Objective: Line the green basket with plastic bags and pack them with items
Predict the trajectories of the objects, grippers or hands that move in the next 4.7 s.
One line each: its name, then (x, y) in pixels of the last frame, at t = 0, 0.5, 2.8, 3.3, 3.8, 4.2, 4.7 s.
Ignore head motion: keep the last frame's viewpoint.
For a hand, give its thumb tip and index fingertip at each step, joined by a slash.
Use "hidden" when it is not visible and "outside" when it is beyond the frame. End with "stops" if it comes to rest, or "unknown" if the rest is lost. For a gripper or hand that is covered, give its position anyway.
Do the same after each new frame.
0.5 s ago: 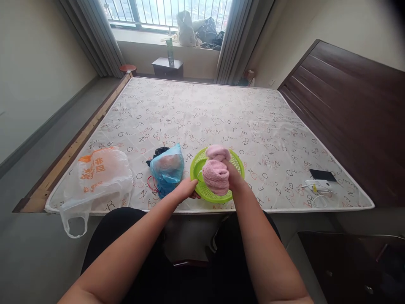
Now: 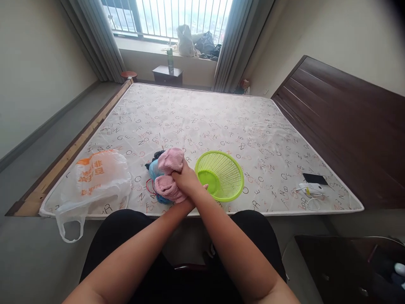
pink cloth: (170, 176) (180, 199) stops
white plastic bag with orange print: (96, 185) (96, 185) (156, 143) (202, 171) (225, 168) (213, 172) (213, 172)
right hand: (174, 174)/(177, 163) (215, 164)/(213, 160) (218, 161)/(220, 151) (214, 163)/(211, 155) (227, 159)/(230, 151) (226, 166)/(223, 158) (229, 164)/(226, 160)

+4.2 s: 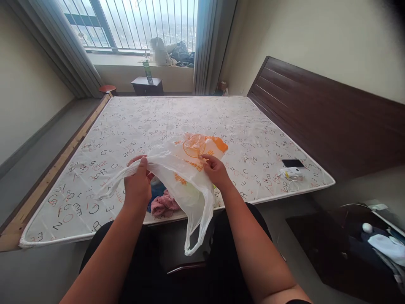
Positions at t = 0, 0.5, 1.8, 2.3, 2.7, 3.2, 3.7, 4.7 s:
white plastic bag with orange print: (183, 171) (185, 171) (190, 170) (190, 185) (190, 178) (193, 181) (192, 176) (196, 182)
left hand: (145, 158)/(142, 154) (140, 156)/(151, 157) (184, 178)/(184, 167) (193, 187)/(193, 179) (167, 166)/(167, 175) (174, 178)/(176, 173) (170, 172)/(169, 173) (173, 192)/(174, 190)
right hand: (204, 164)/(200, 157) (207, 162)/(205, 159) (196, 174)/(195, 160) unknown

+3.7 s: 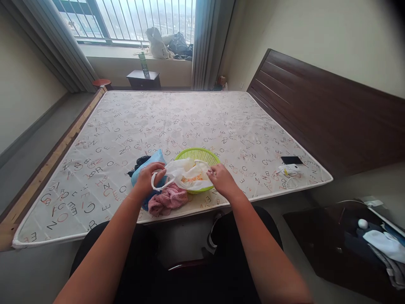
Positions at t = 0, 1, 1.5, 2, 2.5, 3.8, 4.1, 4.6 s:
white plastic bag with orange print: (190, 175) (194, 181) (191, 176) (197, 170) (196, 172) (194, 175) (195, 178) (197, 180)
left hand: (166, 170)/(165, 171) (170, 191)/(171, 188) (171, 187)/(174, 185) (175, 178)/(171, 159) (172, 172)/(173, 170) (172, 171)/(171, 173) (166, 173)/(167, 169) (171, 174)/(172, 171)
right hand: (209, 173)/(208, 174) (217, 187)/(219, 183) (210, 179)/(211, 180) (220, 163)/(222, 156) (224, 161)/(224, 161) (220, 162)/(220, 157) (222, 164)/(219, 163) (222, 167)/(217, 161)

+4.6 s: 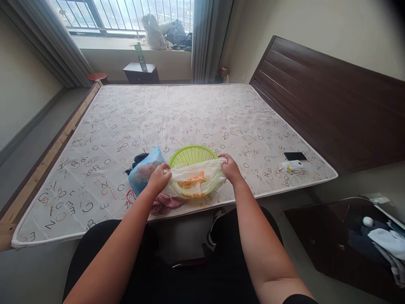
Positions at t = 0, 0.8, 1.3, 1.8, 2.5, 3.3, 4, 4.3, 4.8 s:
green plastic basket: (195, 170) (195, 173) (197, 177) (197, 185) (198, 188) (197, 190) stops
white plastic bag with orange print: (196, 179) (197, 181) (197, 182) (197, 187) (197, 190) stops
left hand: (169, 173)/(170, 170) (176, 172)/(172, 174) (172, 167)/(168, 174) (174, 166)/(174, 170) (176, 168)/(176, 172) (177, 169)/(178, 169) (179, 168)/(173, 172) (182, 170)/(176, 173) (179, 175)/(173, 174)
right hand: (222, 165)/(217, 158) (219, 159)/(221, 158) (220, 160)/(221, 161) (220, 163)/(216, 164) (215, 159)/(213, 158) (212, 159)/(213, 161) (208, 161)/(207, 162) (209, 160)/(209, 162) (213, 159)/(213, 160)

